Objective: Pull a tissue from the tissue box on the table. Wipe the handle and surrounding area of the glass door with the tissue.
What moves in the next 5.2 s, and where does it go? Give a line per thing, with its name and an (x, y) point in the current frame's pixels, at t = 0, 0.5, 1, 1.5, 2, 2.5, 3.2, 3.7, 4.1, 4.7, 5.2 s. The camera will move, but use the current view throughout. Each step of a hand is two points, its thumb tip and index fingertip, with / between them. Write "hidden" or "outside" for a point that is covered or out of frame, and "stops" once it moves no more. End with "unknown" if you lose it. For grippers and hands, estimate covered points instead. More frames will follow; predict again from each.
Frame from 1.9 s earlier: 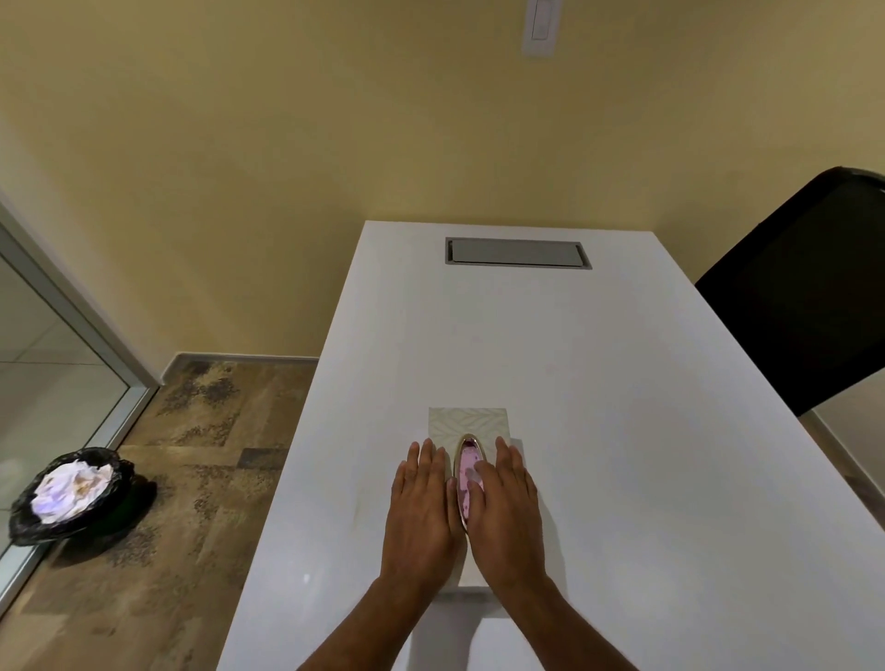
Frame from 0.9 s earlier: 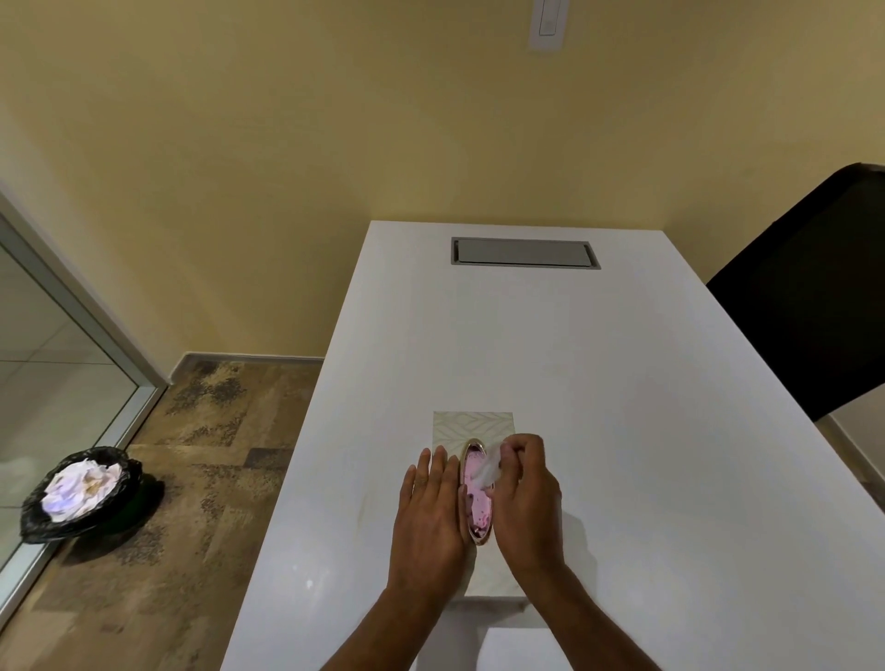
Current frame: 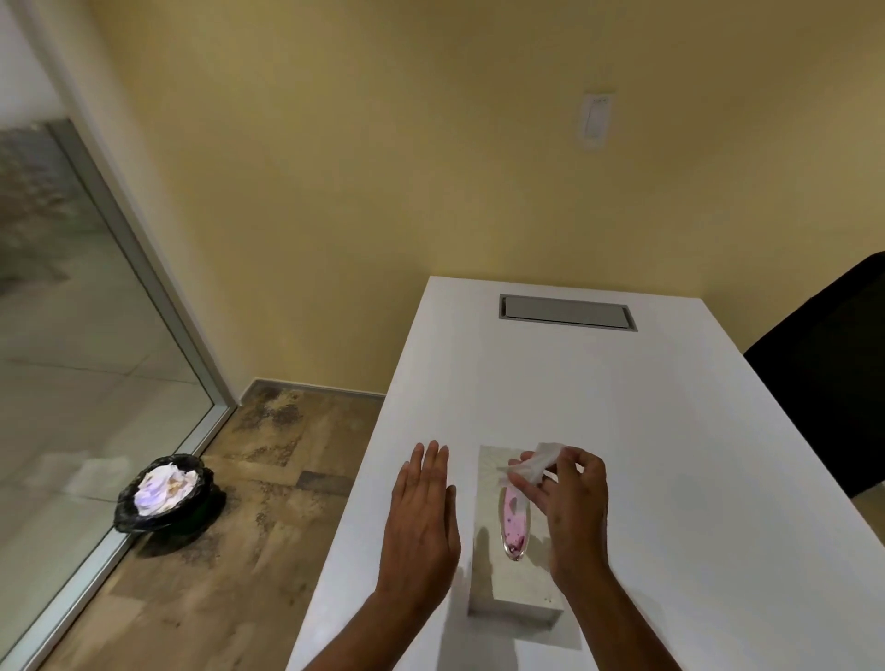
white tissue: (535, 463) (322, 490) outside outside hidden outside hidden outside outside outside outside
left hand: (452, 488)/(442, 443) (202, 510)/(192, 442) outside unknown
right hand: (551, 452)/(554, 448) (296, 500)/(348, 444) outside outside unknown

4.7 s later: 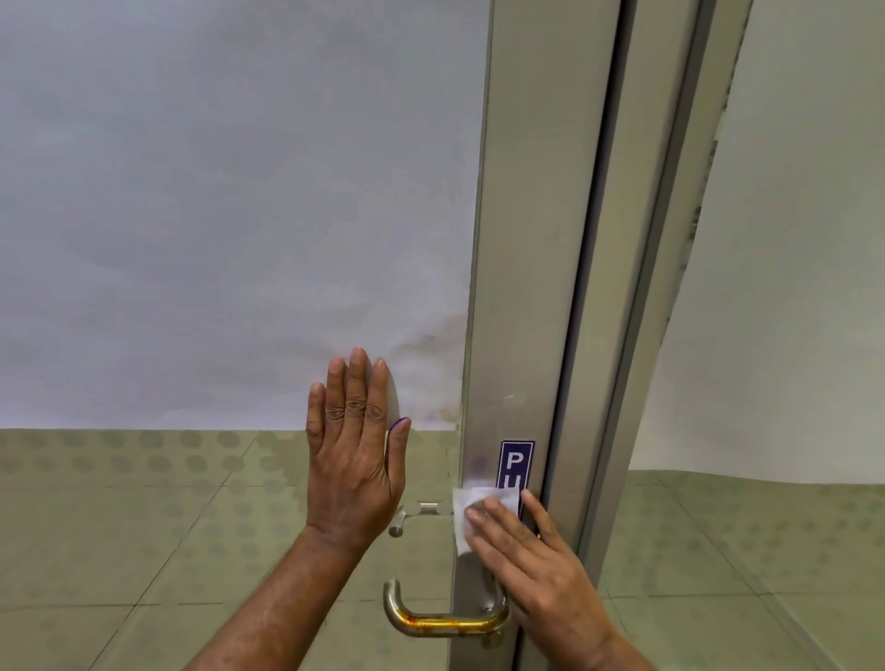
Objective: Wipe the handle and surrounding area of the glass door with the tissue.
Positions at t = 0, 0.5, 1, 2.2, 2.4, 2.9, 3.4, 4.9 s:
white tissue: (480, 512) (489, 453) (486, 436) (486, 399) (474, 451) (462, 487) (487, 465) (501, 424)
right hand: (499, 566)/(467, 521) (500, 508)/(475, 463) (490, 490)/(475, 444) (488, 446)/(481, 406) (490, 493)/(471, 456) (480, 528)/(459, 484) (498, 522)/(473, 468) (480, 479)/(492, 415)

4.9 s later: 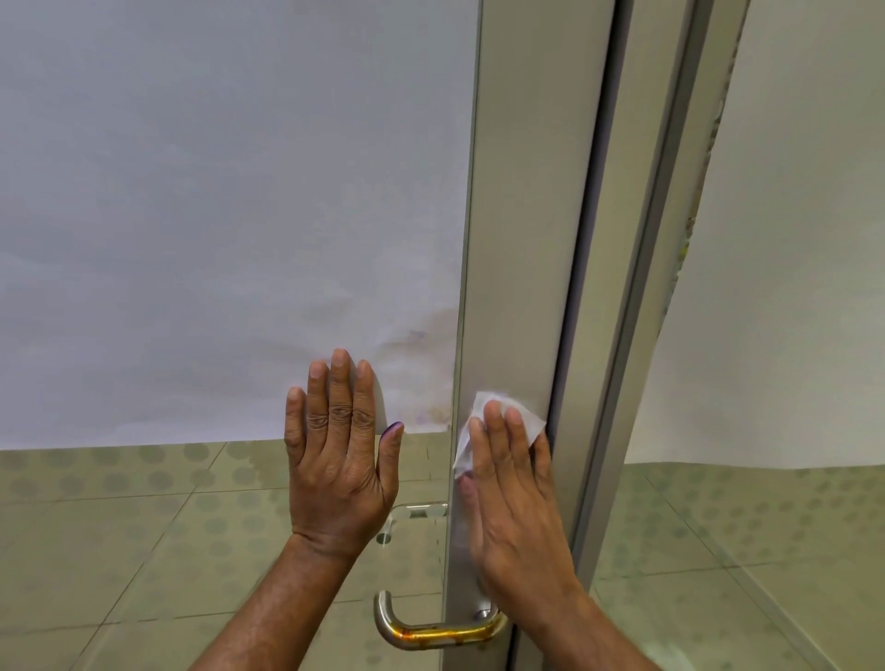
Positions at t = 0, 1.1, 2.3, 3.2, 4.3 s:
white tissue: (494, 423) (472, 522) (486, 576) (482, 639) (379, 605)
right hand: (473, 481)/(485, 415) (452, 571)/(465, 496) (496, 630)/(467, 570) (502, 658)/(474, 608) (377, 636)/(364, 642)

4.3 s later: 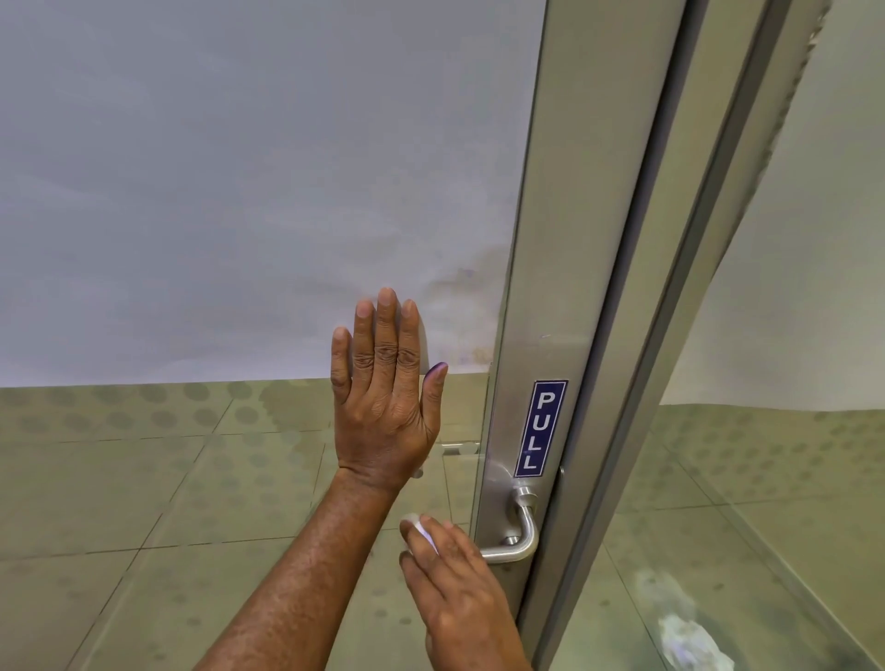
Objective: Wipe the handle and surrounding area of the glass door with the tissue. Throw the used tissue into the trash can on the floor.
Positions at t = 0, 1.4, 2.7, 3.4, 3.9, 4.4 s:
white tissue: (420, 531) (590, 587) outside outside outside outside
left hand: (431, 356)/(396, 301) (457, 406)/(424, 333) outside outside outside outside
right hand: (422, 557)/(407, 562) (611, 608)/(579, 592) outside outside outside outside

